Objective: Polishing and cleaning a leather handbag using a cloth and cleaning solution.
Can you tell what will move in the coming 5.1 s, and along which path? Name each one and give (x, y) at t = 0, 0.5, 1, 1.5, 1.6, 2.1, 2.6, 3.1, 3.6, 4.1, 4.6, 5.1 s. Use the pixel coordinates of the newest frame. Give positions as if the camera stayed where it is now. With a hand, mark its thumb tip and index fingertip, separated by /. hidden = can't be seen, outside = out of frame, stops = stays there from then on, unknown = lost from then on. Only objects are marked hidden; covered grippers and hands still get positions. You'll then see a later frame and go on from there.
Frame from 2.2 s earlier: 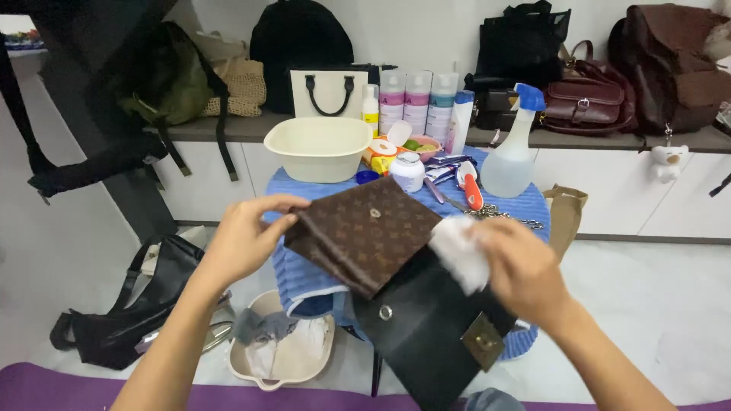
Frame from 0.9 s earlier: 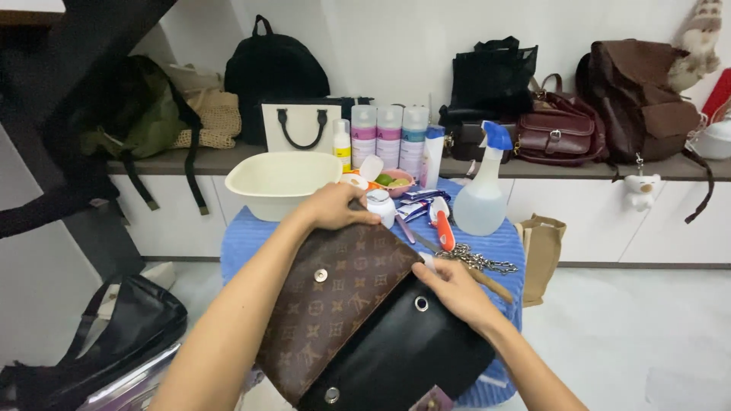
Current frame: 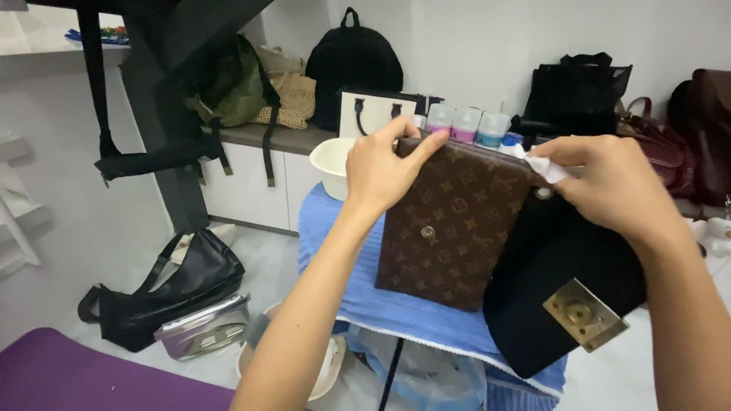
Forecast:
brown monogram handbag with black flap: (503, 234) (481, 245) (455, 246) (483, 243) (485, 244) (474, 258) (478, 252) (498, 244) (507, 242) (508, 235) stops
white cleaning cloth: (541, 167) (477, 150) (397, 129) (486, 154) (491, 153) (437, 146) (422, 141) (454, 135) (550, 138) (426, 238) (431, 207) (429, 218)
left hand: (445, 133)/(411, 153) (450, 159)/(417, 155) (430, 168)/(406, 122) (456, 182)/(424, 131) (456, 180)/(426, 132) (456, 181)/(424, 130) (457, 183)/(426, 130) (452, 185)/(415, 133) (444, 177)/(412, 137) (410, 230)/(417, 192) (420, 248)/(412, 185) (417, 264)/(409, 213)
right hand: (547, 173)/(528, 162) (467, 186)/(467, 147) (366, 140)/(402, 115) (479, 154)/(504, 184) (494, 163)/(504, 180) (441, 162)/(435, 154) (434, 155)/(421, 169) (429, 151)/(460, 158) (558, 159)/(540, 152) (419, 286)/(421, 234) (419, 254)/(426, 202) (431, 263)/(429, 214)

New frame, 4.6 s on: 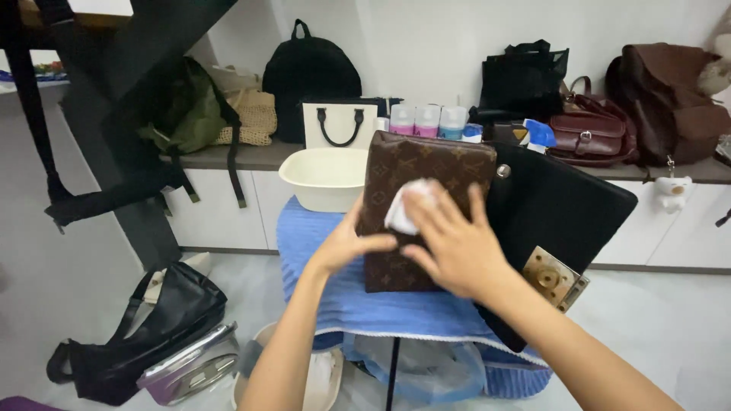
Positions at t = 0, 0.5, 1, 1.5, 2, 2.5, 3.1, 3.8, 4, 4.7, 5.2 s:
brown monogram handbag with black flap: (489, 223) (486, 221) (484, 221) (480, 224) (484, 221) (473, 223) (466, 224) (429, 275) (394, 285) (384, 288) (382, 286)
white cleaning cloth: (409, 205) (408, 216) (362, 197) (365, 226) (384, 192) (363, 231) (599, 308) (545, 245) (475, 249) (453, 271) (449, 273)
left hand: (404, 247)/(387, 186) (403, 262)/(389, 214) (398, 258)/(382, 212) (395, 262)/(381, 221) (402, 264)/(389, 216) (399, 265)/(388, 217) (378, 232)/(364, 203) (373, 265)/(357, 255) (371, 261)/(350, 264) (406, 257)/(367, 249) (390, 256)/(363, 248)
right hand: (404, 253)/(403, 202) (417, 260)/(408, 212) (363, 253)/(358, 192) (378, 269)/(366, 221) (386, 234)/(382, 182) (375, 268)/(363, 221) (612, 309)/(608, 280) (503, 240)/(505, 245) (449, 232)/(458, 244) (437, 260)/(442, 274) (431, 267)/(438, 277)

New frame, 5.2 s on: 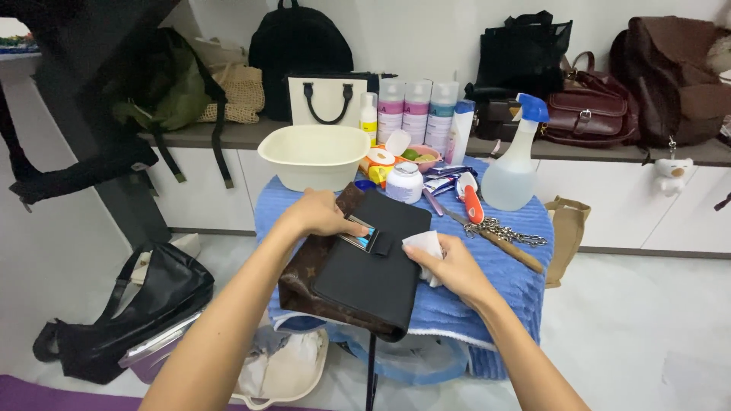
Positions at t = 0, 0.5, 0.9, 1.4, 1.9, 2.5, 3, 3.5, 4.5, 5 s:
white cleaning cloth: (425, 251) (456, 211) (403, 226) (377, 203) (353, 200) (376, 219) (375, 198) (348, 224) (338, 263) (347, 270)
left hand: (364, 234)/(338, 226) (348, 227)/(345, 194) (333, 229)/(351, 195) (339, 215)/(349, 192) (338, 218)/(348, 195) (338, 217)/(349, 194) (337, 216)/(348, 194) (333, 218)/(347, 194) (330, 220)/(343, 194) (327, 221)/(341, 200)
right hand: (406, 245)/(413, 256) (450, 217)/(452, 206) (417, 231)/(403, 236) (376, 227)/(383, 213) (356, 213)/(345, 210) (393, 191)/(376, 229) (371, 209)/(369, 213) (355, 253)/(341, 232) (350, 266)/(342, 275) (339, 316)/(348, 273)

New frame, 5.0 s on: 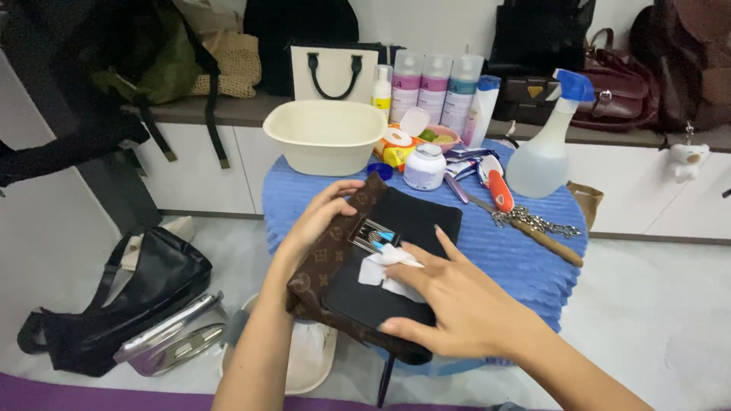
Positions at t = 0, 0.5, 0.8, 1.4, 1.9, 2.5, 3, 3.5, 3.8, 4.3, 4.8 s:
brown monogram handbag with black flap: (375, 268) (378, 261) (377, 258) (376, 265) (381, 267) (393, 252) (392, 257) stops
white cleaning cloth: (386, 271) (375, 265) (339, 297) (358, 273) (407, 265) (407, 339) (414, 282) (455, 237) (435, 272) (449, 233) (433, 247)
left hand: (351, 210)/(365, 186) (351, 210)/(366, 186) (350, 212)/(364, 186) (350, 212)/(364, 184) (364, 213)/(374, 172) (373, 212)/(386, 183) stops
right hand: (383, 327)/(385, 273) (355, 342)/(374, 266) (363, 375)/(329, 302) (372, 335)/(352, 272) (432, 307)/(400, 270) (433, 373)/(401, 345) (425, 333)/(405, 279) (457, 272)/(444, 243) (446, 297)/(413, 278) (432, 278)/(434, 235) (436, 312)/(424, 238)

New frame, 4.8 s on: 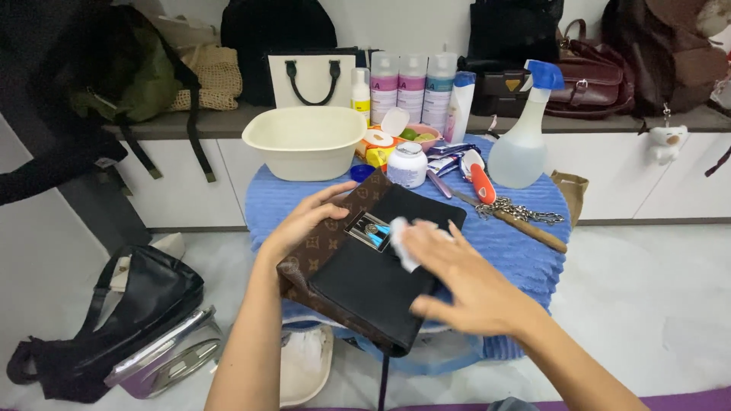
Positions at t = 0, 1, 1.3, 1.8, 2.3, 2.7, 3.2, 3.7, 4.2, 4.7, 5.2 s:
white cleaning cloth: (407, 241) (382, 276) (394, 259) (423, 211) (438, 236) (451, 225) (419, 231) (436, 226) (405, 188) (388, 192) (353, 229)
right hand: (412, 305)/(398, 233) (392, 330)/(367, 273) (413, 283)/(380, 258) (432, 236)/(414, 217) (451, 277)/(429, 237) (441, 280)/(443, 222) (431, 273)/(414, 236) (455, 233)/(431, 229) (405, 207)/(397, 195) (385, 216)/(383, 210) (329, 278)/(347, 241)

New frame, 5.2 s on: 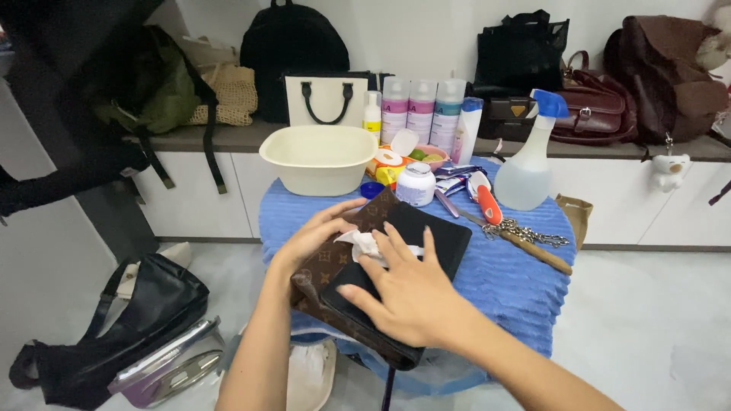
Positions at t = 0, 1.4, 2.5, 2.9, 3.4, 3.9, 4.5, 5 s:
white cleaning cloth: (365, 244) (402, 268) (389, 226) (395, 227) (385, 232) (407, 246) (403, 253) (409, 248)
right hand: (342, 290)/(358, 255) (400, 292)/(403, 287) (393, 228)/(377, 213) (389, 228)/(386, 220) (383, 232)/(378, 231) (412, 246)/(409, 253) (407, 256)/(396, 254) (409, 258)/(400, 254)

